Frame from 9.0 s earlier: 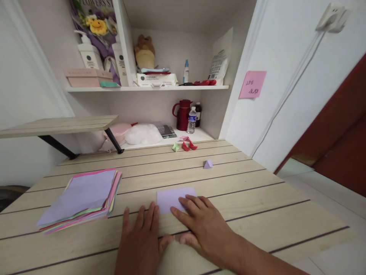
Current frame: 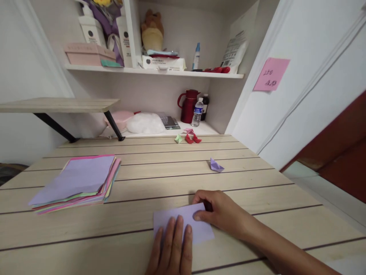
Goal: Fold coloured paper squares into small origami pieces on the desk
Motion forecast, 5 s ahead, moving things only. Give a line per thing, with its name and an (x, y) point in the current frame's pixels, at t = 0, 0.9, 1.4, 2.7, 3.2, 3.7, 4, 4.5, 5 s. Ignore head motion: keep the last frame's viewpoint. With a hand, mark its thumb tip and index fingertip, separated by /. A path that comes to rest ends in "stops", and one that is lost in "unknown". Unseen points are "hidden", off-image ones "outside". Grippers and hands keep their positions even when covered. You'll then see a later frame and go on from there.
lilac paper sheet: (183, 225) (182, 229) (180, 234) (182, 227) (183, 228) (182, 229) (182, 232) (182, 231) (177, 235)
left hand: (184, 251)/(190, 228) (184, 246)/(189, 233) (184, 248)/(190, 239) unknown
right hand: (197, 216)/(196, 211) (180, 211)/(171, 205) (168, 224)/(157, 218) (207, 231)/(203, 215) (206, 222)/(198, 224) (207, 224)/(198, 228) (204, 227)/(201, 236) (196, 211)/(187, 198) (179, 218)/(179, 212)

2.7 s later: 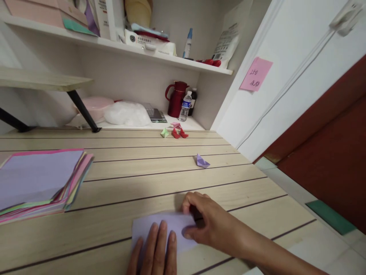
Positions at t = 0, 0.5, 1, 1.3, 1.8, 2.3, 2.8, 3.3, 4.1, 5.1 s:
lilac paper sheet: (165, 232) (166, 234) (165, 236) (164, 239) (165, 237) (159, 243) (157, 237) (155, 240) (160, 250) (148, 258)
right hand: (192, 233)/(188, 217) (190, 224)/(182, 228) (192, 226)/(183, 233) (189, 230)/(185, 242) (181, 213)/(171, 199) (162, 222)/(161, 216) (160, 236)/(156, 213) (157, 246)/(153, 214) (158, 228)/(160, 218) (143, 239)/(146, 240)

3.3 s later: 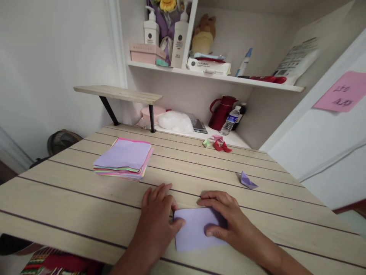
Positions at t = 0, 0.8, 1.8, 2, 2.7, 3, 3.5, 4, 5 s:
lilac paper sheet: (200, 228) (204, 238) (194, 237) (194, 238) (197, 237) (197, 240) (195, 240) (195, 239) (198, 237)
left hand: (174, 218)/(175, 215) (181, 224)/(178, 229) (182, 247)/(178, 225) (186, 249)/(178, 232) (179, 258)/(176, 219) (179, 268)/(185, 226) (178, 264)/(184, 232) (177, 260)/(183, 233) (183, 256)/(182, 227)
right hand: (202, 233)/(198, 207) (203, 219)/(204, 212) (191, 221)/(193, 224) (189, 226)/(194, 221) (189, 220)/(195, 224) (187, 229)/(195, 225) (191, 216)/(196, 224) (193, 219)/(195, 219) (192, 219)/(195, 216)

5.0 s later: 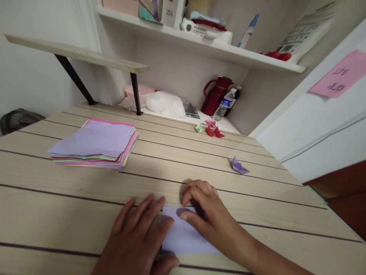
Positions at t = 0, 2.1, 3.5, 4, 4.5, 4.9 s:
lilac paper sheet: (188, 231) (190, 233) hidden hidden (229, 226) (224, 225)
left hand: (170, 253)/(170, 221) outside/(187, 230) unknown
right hand: (181, 211)/(185, 208) (183, 220)/(174, 217) outside/(228, 247) unknown

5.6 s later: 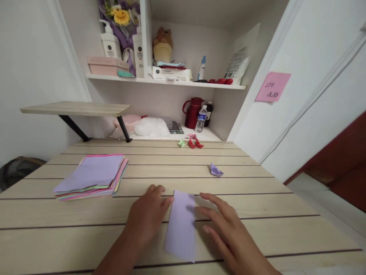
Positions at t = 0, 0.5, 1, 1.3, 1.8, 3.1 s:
lilac paper sheet: (181, 225) (186, 236) (193, 251) (191, 235) (189, 230) (191, 229)
left hand: (169, 197)/(168, 197) (174, 269)/(175, 230) outside/(184, 241) (182, 265)/(183, 238) (177, 246)/(177, 241) (193, 268)/(189, 234)
right hand: (209, 227)/(198, 211) outside/(191, 230) (216, 273)/(197, 251) (207, 247)/(205, 248) (199, 240)/(206, 239) (198, 218)/(198, 214)

